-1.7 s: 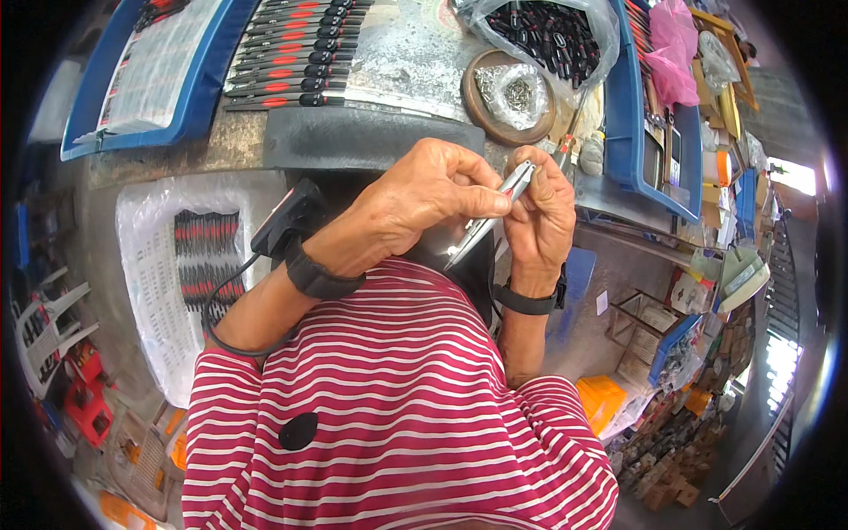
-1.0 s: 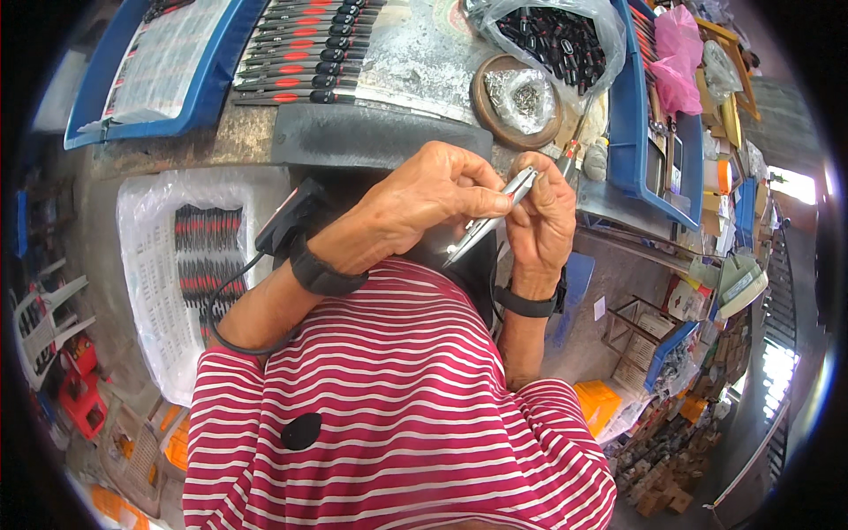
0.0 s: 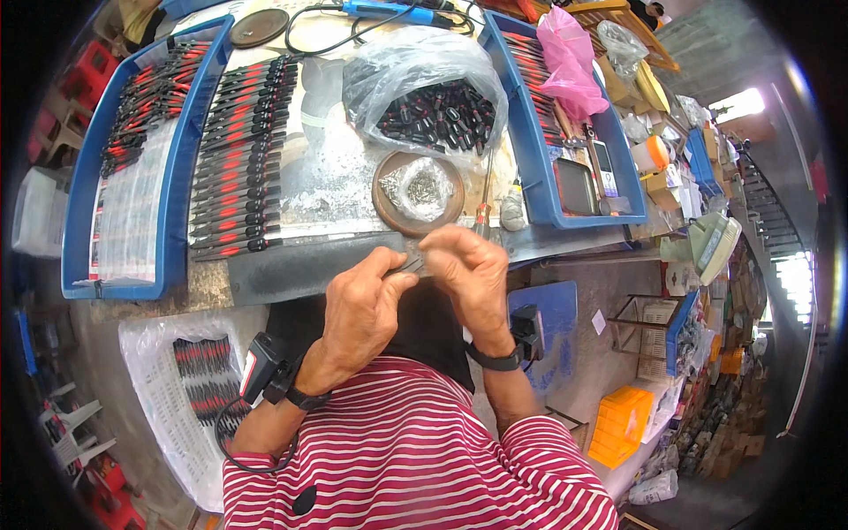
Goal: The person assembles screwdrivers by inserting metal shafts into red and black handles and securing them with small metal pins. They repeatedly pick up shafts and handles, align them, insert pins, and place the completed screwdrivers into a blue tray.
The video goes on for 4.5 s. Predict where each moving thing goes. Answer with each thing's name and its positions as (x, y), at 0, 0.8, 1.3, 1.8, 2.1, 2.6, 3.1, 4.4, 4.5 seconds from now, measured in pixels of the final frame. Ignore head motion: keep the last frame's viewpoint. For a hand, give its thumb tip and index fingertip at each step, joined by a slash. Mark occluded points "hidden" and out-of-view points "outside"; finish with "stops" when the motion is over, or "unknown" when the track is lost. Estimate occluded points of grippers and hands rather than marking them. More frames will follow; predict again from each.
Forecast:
grey and red metal tool body: (401, 268) (364, 265) (372, 269) (378, 279) (376, 282) (366, 306) (361, 318) (368, 354) (368, 356)
black plastic handle cap: hidden hidden (458, 181) (426, 257) (417, 266) (399, 296) (393, 312) (384, 349) (384, 351)
left hand: (405, 276)/(401, 264) (369, 274)/(364, 262) (379, 277)/(375, 261) (386, 286)/(385, 268) (386, 289)/(383, 273) (378, 311)/(371, 305) (372, 326)/(368, 315) (363, 364)/(365, 345) (365, 366)/(365, 348)
right hand: (434, 248)/(427, 242) (455, 144)/(461, 136) (462, 184)/(461, 175) (436, 261)/(440, 240) (426, 268)/(430, 249) (406, 301)/(413, 284) (391, 320)/(400, 297) (395, 354)/(393, 341) (395, 357)/(393, 344)

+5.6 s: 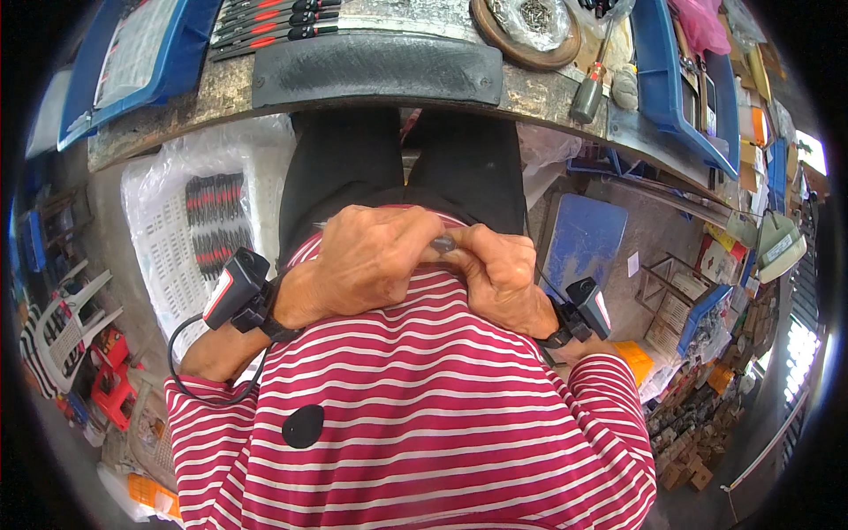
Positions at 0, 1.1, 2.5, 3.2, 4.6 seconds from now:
grey and red metal tool body: (427, 242) (429, 250) (461, 151) (432, 63) (451, 68)
black plastic handle cap: (445, 242) (443, 250) (478, 150) (470, 61) (471, 55)
left hand: (436, 255)/(432, 236) (429, 261)/(423, 247) (461, 158)/(453, 143) (449, 77)/(448, 54) (465, 71)/(456, 62)
right hand: (447, 249)/(450, 240) (450, 255)/(450, 249) (479, 164)/(484, 142) (548, 43)/(550, 37) (509, 50)/(507, 45)

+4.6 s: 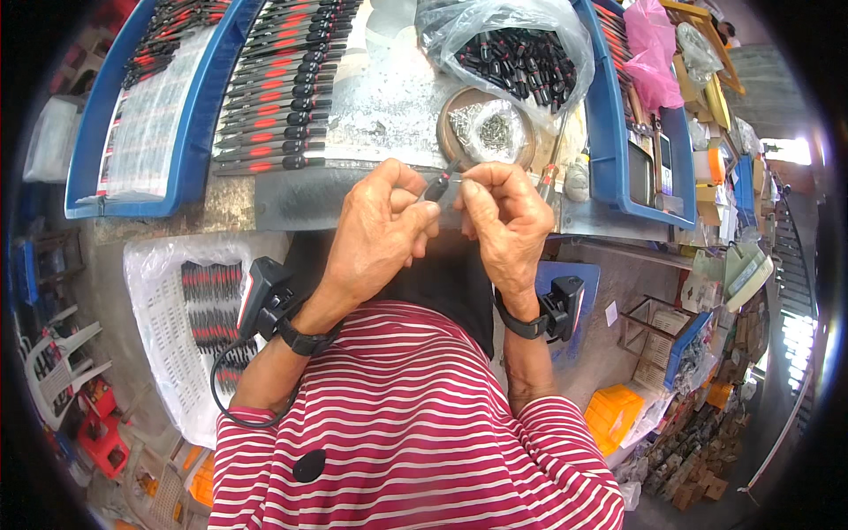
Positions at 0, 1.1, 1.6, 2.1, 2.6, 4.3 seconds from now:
grey and red metal tool body: (421, 201) (429, 220) (422, 237) (423, 236) (411, 262) (418, 259)
black plastic handle cap: (437, 188) (450, 206) (446, 223) (437, 224) (441, 235) (446, 235)
small metal pin: (456, 179) (456, 203) (446, 224) hidden hidden hidden
left hand: (433, 204)/(425, 193) (435, 225)/(431, 208) (433, 245)/(431, 235) (434, 228)/(429, 230) (430, 228)/(427, 238) (436, 224)/(429, 238)
right hand: (469, 183)/(467, 177) (454, 211)/(462, 185) (453, 223)/(448, 210) (450, 216)/(437, 215) (452, 218)/(438, 223) (459, 216)/(444, 226)

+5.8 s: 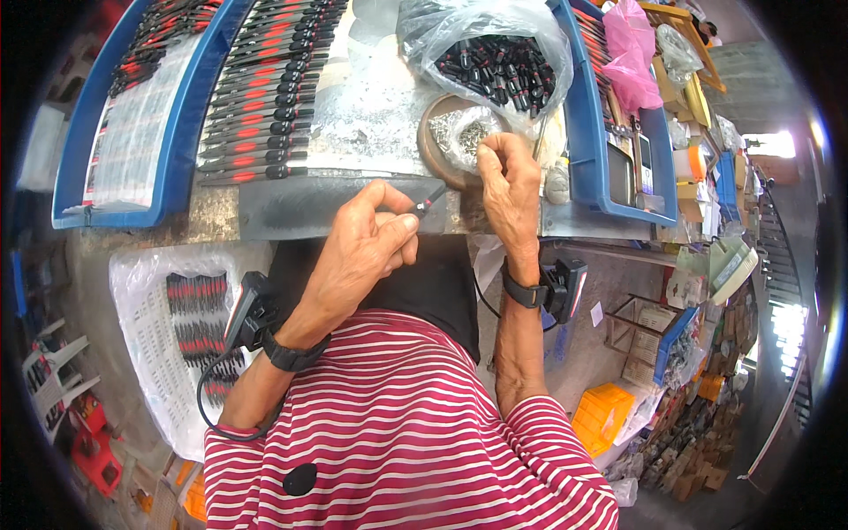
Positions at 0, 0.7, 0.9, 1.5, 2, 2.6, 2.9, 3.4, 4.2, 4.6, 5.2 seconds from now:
grey and red metal tool body: (404, 219) (403, 221) (403, 222) (406, 229) (412, 242) (409, 265) (407, 266) (391, 273) (377, 280) (393, 277) (353, 242)
black plastic handle cap: (425, 204) (422, 210) (421, 211) (425, 218) (425, 229) (428, 240) (427, 242) (418, 245) (408, 251) (415, 252) (364, 244)
small metal fastener: hidden (428, 212) (429, 212) (432, 214) (426, 229) (429, 240) (426, 241) (418, 243) (410, 251) hidden hidden
left hand: (416, 217)/(412, 215) (412, 224)/(407, 214) (411, 227)/(408, 219) (416, 234)/(412, 230) (425, 237)/(418, 241) (421, 239)/(418, 252) (419, 242)/(416, 252) (410, 238)/(407, 253) (399, 248)/(396, 260) (404, 249)/(400, 260) (348, 239)/(353, 217)
right hand: (483, 147)/(482, 147) (437, 216)/(439, 219) (436, 217)/(442, 219) (451, 210)/(441, 217) (437, 218)/(424, 218) (439, 224)/(428, 228) (438, 226)/(426, 231) (431, 228)/(419, 233) (420, 234)/(410, 240) (425, 235)/(415, 241) (368, 246)/(352, 230)

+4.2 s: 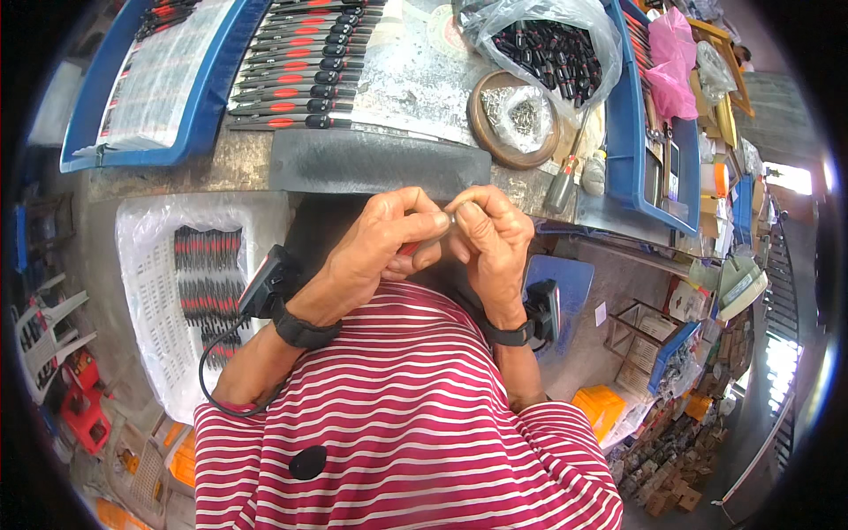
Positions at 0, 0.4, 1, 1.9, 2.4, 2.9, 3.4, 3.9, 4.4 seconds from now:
grey and red metal tool body: (415, 245) (431, 244) (396, 202) (329, 18) (321, 27) (323, 19) hidden hidden hidden
black plastic handle cap: (450, 219) (458, 221) (408, 204) (368, 12) (360, 19) (362, 12) hidden hidden hidden
left hand: (443, 214)/(437, 226) (447, 216)/(440, 227) (391, 198)/(397, 176) (186, 31)/(194, 20) (190, 3)/outside outside outside outside outside
right hand: (465, 202)/(453, 208) (470, 204)/(457, 209) (411, 207)/(399, 188) (369, 17)/(370, 6) (366, 16)/(367, 11) (367, 17)/(362, 1) (413, 100)/(407, 67) (449, 179)/(451, 153) (450, 205)/(452, 179)

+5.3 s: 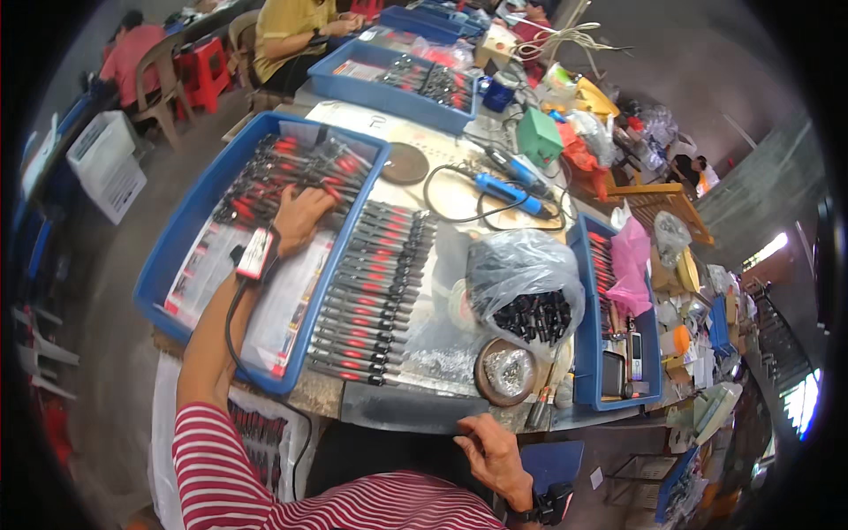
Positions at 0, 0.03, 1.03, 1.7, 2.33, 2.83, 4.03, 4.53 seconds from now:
grey and red metal tool body: hidden hidden hidden hidden hidden hidden (267, 240) (252, 252)
left hand: (317, 216)/(337, 199) (316, 217)/(336, 201) (320, 226)/(321, 219) (314, 236)/(316, 227) (295, 250)/(296, 248) (268, 266)/(280, 259) (266, 263)/(272, 258) (246, 243)/(255, 237)
right hand: (460, 437)/(463, 424) (459, 438)/(463, 424) (463, 448)/(470, 434) (470, 443)/(477, 428) (475, 444)/(482, 429) (504, 440)/(511, 428) (603, 331)/(603, 324) (595, 331)/(596, 322)

